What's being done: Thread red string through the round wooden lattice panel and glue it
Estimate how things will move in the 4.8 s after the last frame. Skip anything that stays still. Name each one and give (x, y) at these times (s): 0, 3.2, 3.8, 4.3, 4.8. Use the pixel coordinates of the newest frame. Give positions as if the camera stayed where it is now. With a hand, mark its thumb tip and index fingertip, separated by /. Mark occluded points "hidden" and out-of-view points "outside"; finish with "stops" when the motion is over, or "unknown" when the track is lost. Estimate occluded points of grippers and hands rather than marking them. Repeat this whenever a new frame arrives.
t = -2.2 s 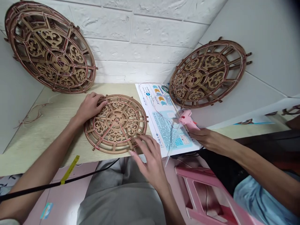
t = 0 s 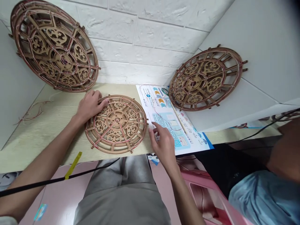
left hand: (107, 100)/(101, 98) (113, 95)/(109, 95) (106, 95)/(105, 96) (105, 95)/(105, 96) (99, 87)/(101, 92)
right hand: (148, 129)/(150, 123) (165, 202)/(149, 183) (164, 115)/(166, 116) (166, 110)/(166, 115) (156, 116)/(156, 119)

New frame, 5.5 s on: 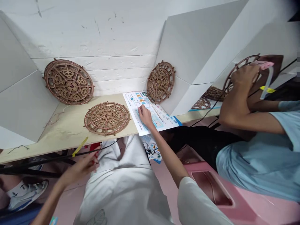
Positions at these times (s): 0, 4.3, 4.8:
right hand: (139, 108)/(139, 110) (147, 112)/(147, 111) (152, 110)/(151, 109)

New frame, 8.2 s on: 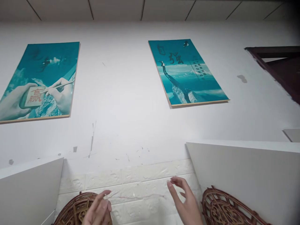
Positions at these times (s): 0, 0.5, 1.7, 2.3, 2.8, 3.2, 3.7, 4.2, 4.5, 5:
thin red string: (138, 198) hidden outside outside outside outside outside (137, 220) stops
right hand: (170, 179)/(171, 182) (129, 212)/(127, 220) (136, 212)/(138, 200) (133, 222)/outside outside outside/(130, 204) outside (137, 214)/(139, 220) (136, 214)/(140, 221) (137, 217)/(140, 224)

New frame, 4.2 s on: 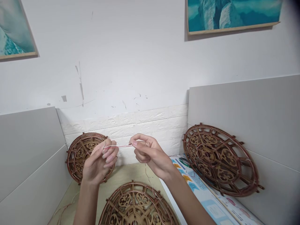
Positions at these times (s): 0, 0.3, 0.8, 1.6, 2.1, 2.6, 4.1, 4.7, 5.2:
thin red string: (130, 146) (131, 146) (131, 146) (133, 147) (119, 149) (116, 150) (123, 145) (128, 146) (128, 147)
left hand: (106, 148)/(103, 155) (105, 147)/(103, 155) (102, 148)/(100, 154) (123, 145)/(125, 150) (108, 142)/(107, 148) (104, 140)/(104, 145) (105, 145)/(103, 149) (129, 147)/(132, 151) (125, 145)/(126, 146)
right hand: (130, 141)/(132, 145) (129, 142)/(133, 146) (130, 143)/(132, 148) (128, 146)/(131, 147) (134, 136)/(134, 130) (114, 164)/(120, 158) (127, 147)/(132, 149) stops

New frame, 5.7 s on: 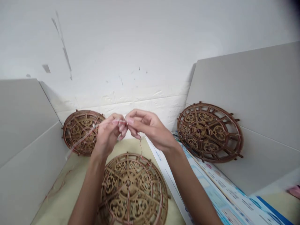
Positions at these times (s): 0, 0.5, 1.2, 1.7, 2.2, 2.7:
thin red string: (120, 121) (113, 202) outside outside outside outside
left hand: (120, 120)/(119, 128) (98, 205)/(96, 211) outside outside outside outside
right hand: (125, 123)/(126, 125) (136, 220)/(135, 203) outside outside outside outside

